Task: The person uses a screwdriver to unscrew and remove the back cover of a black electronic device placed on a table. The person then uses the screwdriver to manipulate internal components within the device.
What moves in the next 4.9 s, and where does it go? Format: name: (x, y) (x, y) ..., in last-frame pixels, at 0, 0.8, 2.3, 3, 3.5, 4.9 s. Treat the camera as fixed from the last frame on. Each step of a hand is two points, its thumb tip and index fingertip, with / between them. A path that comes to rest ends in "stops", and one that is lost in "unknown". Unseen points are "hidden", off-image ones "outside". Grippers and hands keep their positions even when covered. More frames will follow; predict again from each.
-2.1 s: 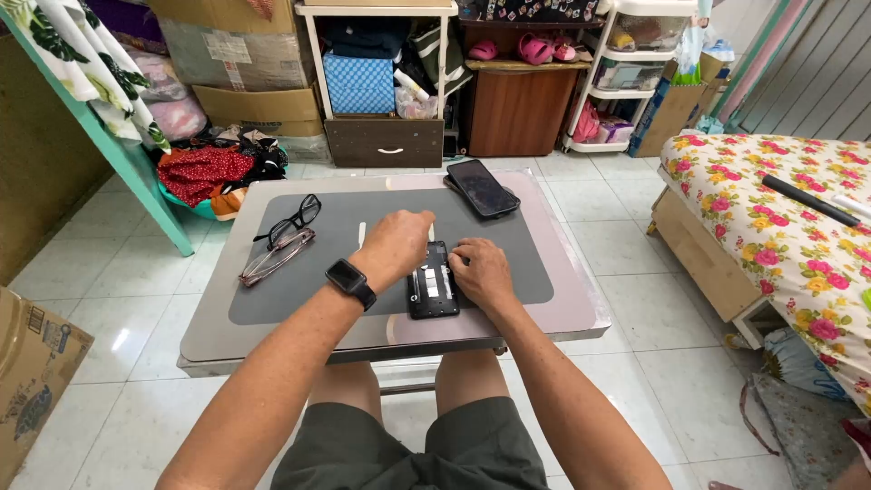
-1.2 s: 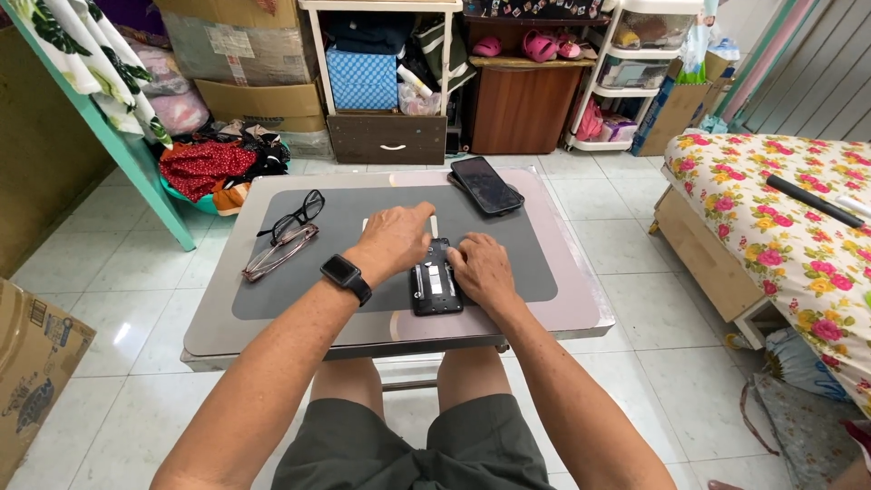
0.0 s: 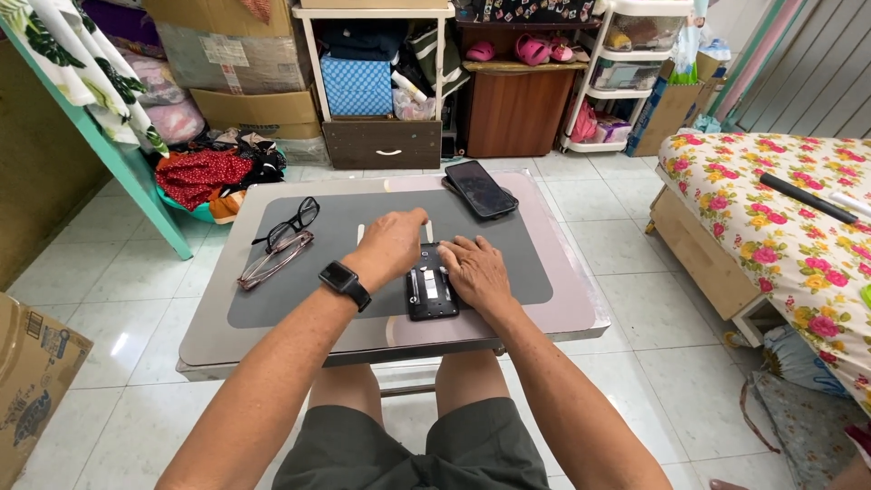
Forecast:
left hand: (408, 233)/(421, 227) (412, 246)/(422, 230) (411, 237)/(416, 231) (406, 245)/(428, 231) (404, 244)/(418, 232) (409, 244)/(407, 244)

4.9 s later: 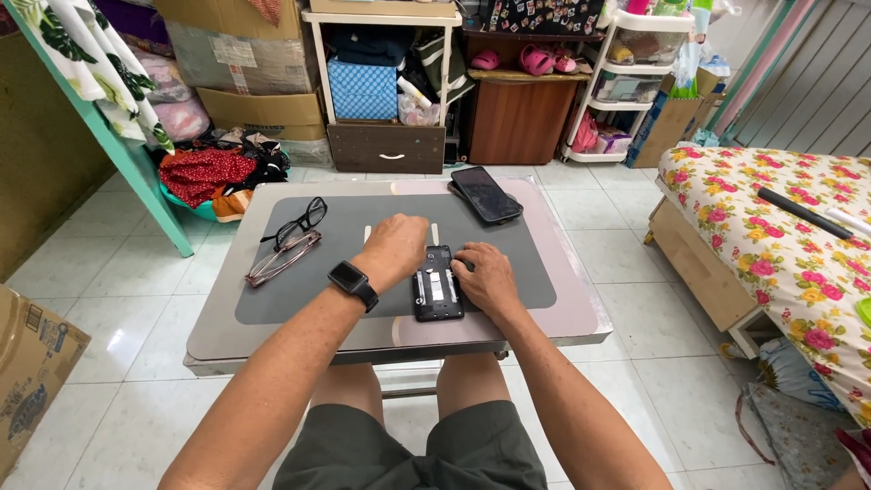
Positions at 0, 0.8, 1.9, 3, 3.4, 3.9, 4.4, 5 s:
left hand: (417, 245)/(415, 245) (425, 236)/(415, 238) (421, 242)/(421, 216) (419, 248)/(437, 230) (421, 242)/(424, 225) (426, 238)/(430, 230) (418, 246)/(434, 234) (422, 241)/(421, 233)

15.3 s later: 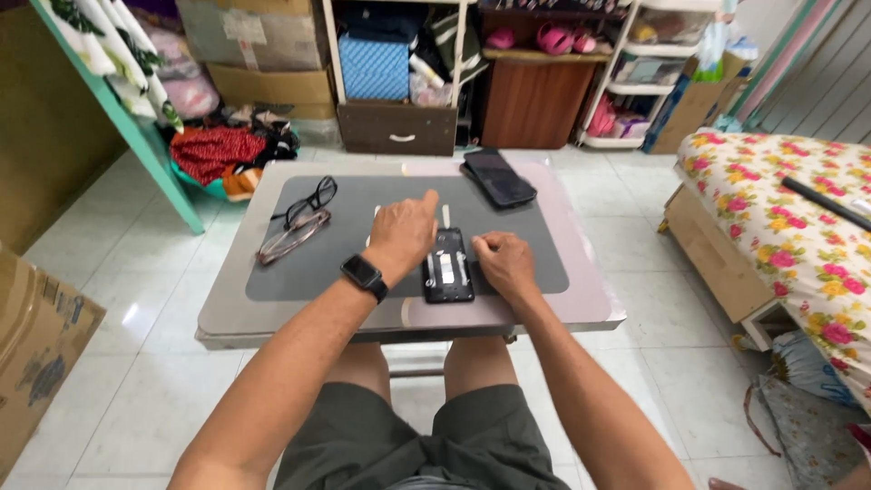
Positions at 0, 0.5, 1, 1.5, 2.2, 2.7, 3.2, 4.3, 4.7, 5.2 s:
small gold screwdriver: hidden hidden (406, 233) (436, 203) (431, 210) (429, 212) (446, 222) (432, 225) stops
left hand: (431, 222)/(428, 215) (411, 210)/(421, 190) (418, 210)/(423, 189) (420, 198)/(422, 166) (427, 237)/(422, 232) (429, 242)/(421, 234) (423, 248)/(435, 235) (434, 302)/(421, 277) (463, 297)/(423, 270) (445, 299)/(425, 269)
right hand: (477, 240)/(475, 253) (471, 197)/(475, 212) (425, 226)/(431, 231) (417, 234)/(441, 234) (433, 222)/(421, 185) (432, 224)/(418, 187) (436, 233)/(432, 230) (438, 216)/(426, 206) (436, 209)/(425, 204) (443, 215)/(418, 205)

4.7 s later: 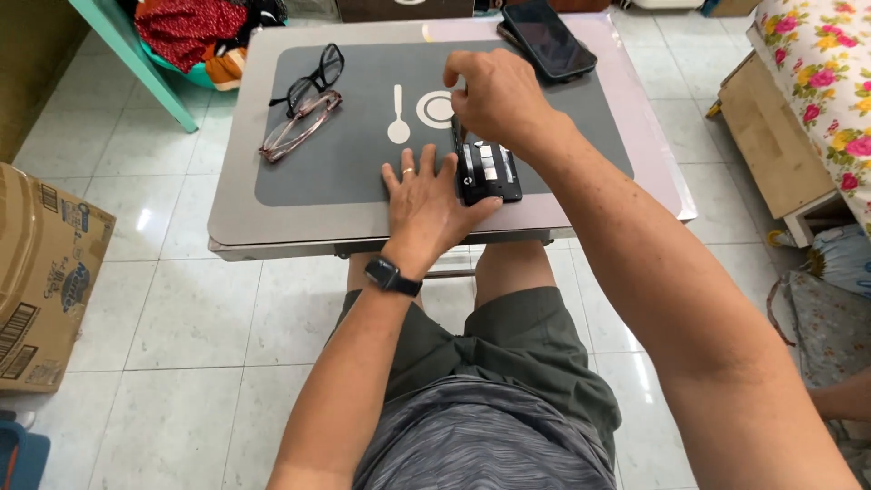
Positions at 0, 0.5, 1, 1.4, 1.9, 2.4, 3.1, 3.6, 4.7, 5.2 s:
left hand: (501, 199)/(452, 167) (479, 200)/(454, 166) (482, 197)/(457, 168) (478, 195)/(457, 168) (478, 195)/(457, 170) (476, 196)/(457, 170) (475, 192)/(457, 169) (471, 193)/(457, 171) (468, 192)/(456, 170) (480, 207)/(460, 171)
right hand: (468, 89)/(453, 83) (478, 96)/(445, 85) (460, 110)/(436, 90) (458, 107)/(437, 89) (457, 108)/(449, 99) (452, 100)/(447, 76) (452, 105)/(433, 90) (456, 104)/(454, 78) (457, 103)/(443, 76) (450, 106)/(425, 92)

